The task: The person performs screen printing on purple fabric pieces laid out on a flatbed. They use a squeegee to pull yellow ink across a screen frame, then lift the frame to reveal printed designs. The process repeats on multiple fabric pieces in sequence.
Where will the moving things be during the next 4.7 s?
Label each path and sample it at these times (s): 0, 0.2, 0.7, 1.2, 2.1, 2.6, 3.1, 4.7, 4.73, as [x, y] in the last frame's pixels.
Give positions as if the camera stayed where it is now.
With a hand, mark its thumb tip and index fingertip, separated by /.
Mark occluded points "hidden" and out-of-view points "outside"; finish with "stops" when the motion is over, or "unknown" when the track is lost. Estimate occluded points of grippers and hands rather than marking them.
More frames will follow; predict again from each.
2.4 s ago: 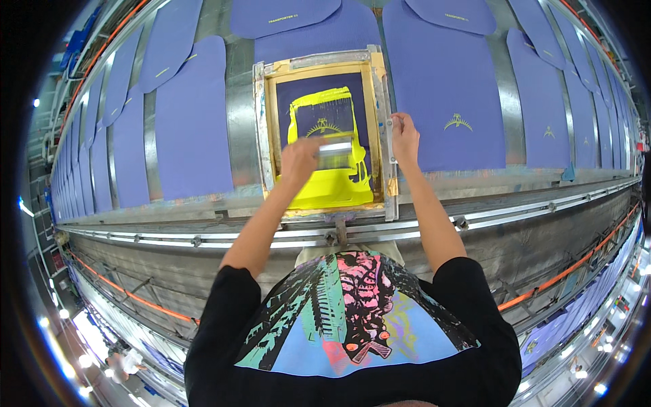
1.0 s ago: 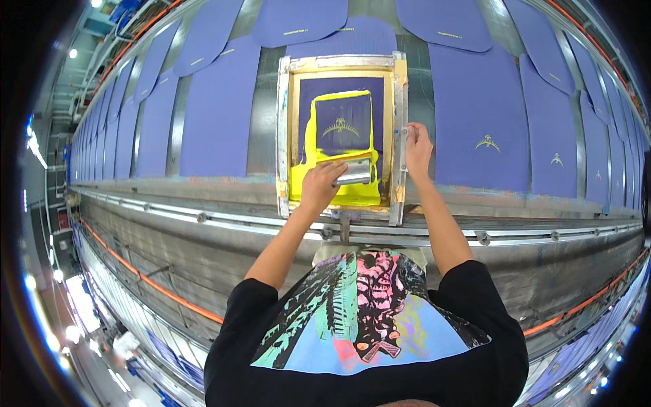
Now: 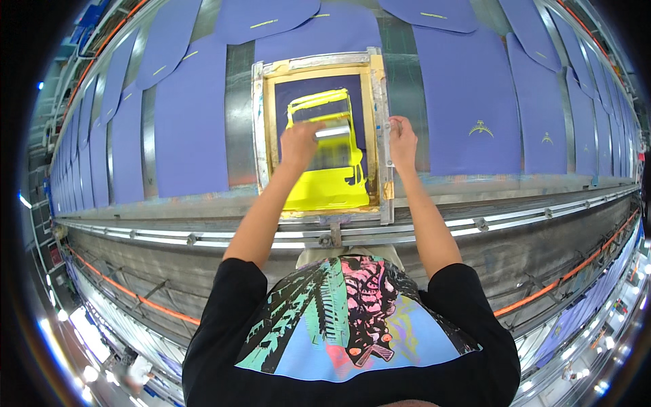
screen printing frame: [322, 137] [323, 135] [324, 138] [297, 134] [204, 156] [203, 156] [201, 156] [141, 175] [141, 175]
metal-handled squeegee: [325, 130] [327, 164] [328, 127] [307, 173] [206, 200] [203, 140] [195, 120] [144, 206] [143, 203]
left hand: [311, 136]/[322, 127] [313, 164]/[325, 154] [313, 131]/[323, 124] [292, 185]/[302, 168] [201, 206]/[205, 194] [193, 147]/[200, 138] [189, 130]/[194, 121] [142, 211]/[142, 202] [142, 208]/[141, 199]
right hand: [394, 121]/[392, 121] [395, 121]/[393, 120] [394, 121]/[393, 120] [365, 106]/[366, 105] [246, 135]/[249, 133] [245, 138]/[249, 136] [244, 138]/[247, 136] [157, 160]/[160, 158] [158, 160]/[161, 158]

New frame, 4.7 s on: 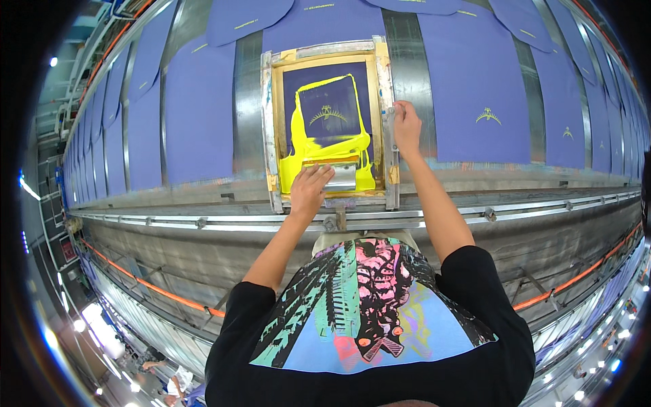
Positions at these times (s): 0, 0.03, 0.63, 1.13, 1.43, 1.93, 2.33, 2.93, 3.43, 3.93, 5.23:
screen printing frame: [330, 124] [329, 124] [333, 118] [342, 121] [337, 120] [315, 119] [317, 126] [328, 124] [325, 121] [324, 123] [322, 126]
metal-handled squeegee: [332, 176] [331, 171] [334, 139] [318, 88] [335, 146] [329, 158] [324, 161] [328, 158] [326, 124] [320, 80] [326, 162]
left hand: [320, 184]/[332, 168] [320, 179]/[332, 163] [317, 141]/[330, 132] [307, 97]/[314, 85] [318, 152]/[330, 142] [319, 169]/[329, 151] [313, 170]/[323, 156] [317, 166]/[328, 153] [313, 127]/[324, 120] [307, 88]/[315, 81] [317, 176]/[326, 159]
right hand: [398, 104]/[397, 104] [398, 105]/[397, 105] [401, 108]/[400, 107] [394, 106]/[394, 105] [397, 107]/[396, 105] [390, 98]/[388, 96] [384, 110]/[383, 109] [394, 109]/[393, 107] stops

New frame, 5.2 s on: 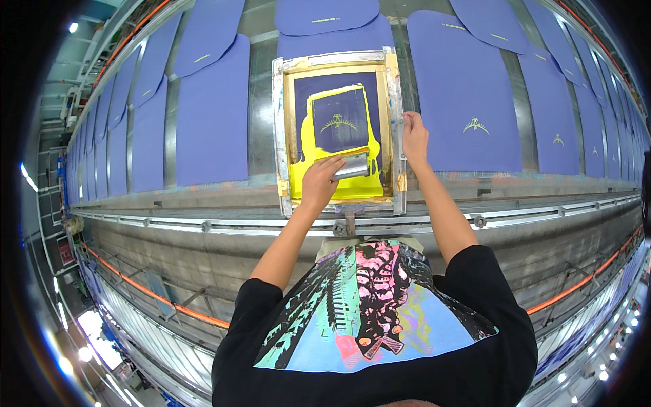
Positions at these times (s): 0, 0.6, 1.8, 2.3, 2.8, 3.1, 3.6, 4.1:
metal-handled squeegee: [344, 166] [339, 94] [345, 157] [345, 164] [339, 180] [342, 134] [344, 154] [342, 102]
left hand: [334, 180]/[344, 162] [325, 105]/[335, 95] [332, 164]/[343, 153] [334, 172]/[344, 158] [327, 190]/[340, 174] [328, 139]/[339, 128] [331, 154]/[343, 147] [328, 105]/[338, 98]

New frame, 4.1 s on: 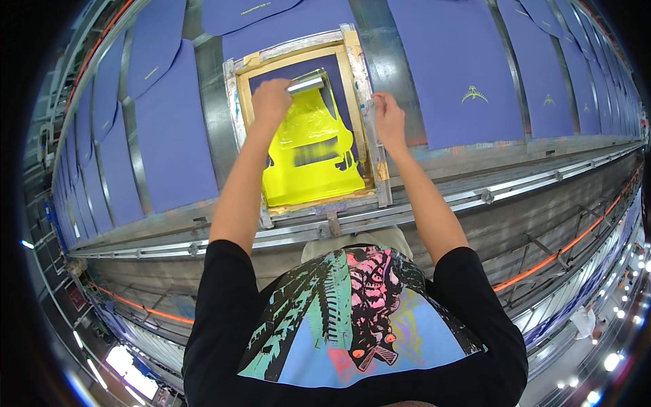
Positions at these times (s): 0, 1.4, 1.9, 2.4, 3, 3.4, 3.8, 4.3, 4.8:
screen printing frame: [306, 125] [319, 132] [316, 132] [318, 129] [319, 132] [320, 128] [307, 136] stops
metal-handled squeegee: [301, 86] [317, 167] [310, 115] [321, 156] [319, 124] [329, 171] [319, 171] [312, 177] [294, 117]
left hand: [286, 94]/[295, 83] [302, 187]/[311, 167] [297, 129]/[304, 113] [309, 157]/[321, 148] [304, 129]/[313, 121] [318, 178]/[329, 165] [307, 184]/[318, 166] [302, 192]/[311, 175] [285, 133]/[293, 117]
right hand: [377, 98]/[376, 96] [376, 110]/[375, 108] [382, 112]/[381, 109] [384, 112]/[384, 110] [383, 112]/[382, 109] [390, 101]/[388, 99] [376, 112]/[374, 110] [371, 117]/[371, 115] [371, 123]/[371, 121]

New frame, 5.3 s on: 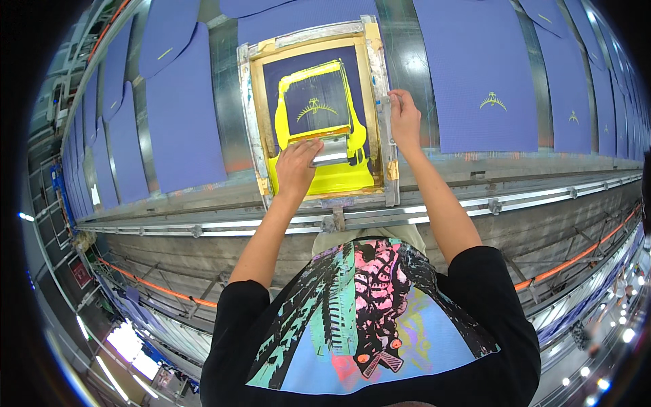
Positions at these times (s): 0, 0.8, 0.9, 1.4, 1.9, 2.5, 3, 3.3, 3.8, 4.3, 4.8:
metal-handled squeegee: [321, 150] [321, 153] [324, 157] [321, 154] [321, 171] [309, 74] [321, 129] [318, 84] [330, 160] [335, 160] [329, 179]
left hand: [306, 151]/[320, 139] [313, 162]/[322, 149] [314, 169]/[325, 153] [307, 177]/[318, 154] [312, 189]/[319, 168] [297, 89]/[306, 76] [307, 129]/[318, 117] [304, 92]/[314, 81] [321, 171]/[331, 153] [325, 176]/[335, 156] [320, 191]/[330, 173]

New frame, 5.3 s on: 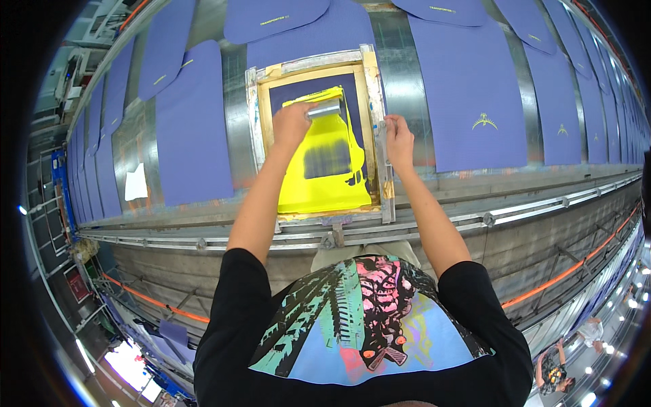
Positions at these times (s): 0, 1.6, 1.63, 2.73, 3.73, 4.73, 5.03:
screen printing frame: [319, 136] [323, 139] [322, 138] [328, 138] [329, 136] [236, 139] [212, 141]
metal-handled squeegee: [318, 110] [334, 172] [332, 171] [331, 147] [332, 140] [211, 173] [191, 171]
left hand: [305, 119]/[313, 106] [323, 183]/[332, 168] [322, 183]/[331, 166] [321, 149]/[330, 141] [319, 143]/[329, 135] [210, 181]/[205, 170] [193, 180]/[187, 169]
right hand: [390, 120]/[389, 118] [389, 122]/[387, 120] [388, 123]/[387, 121] [394, 124]/[393, 123] [391, 119]/[391, 118] [263, 109]/[267, 104] [241, 116]/[244, 110]

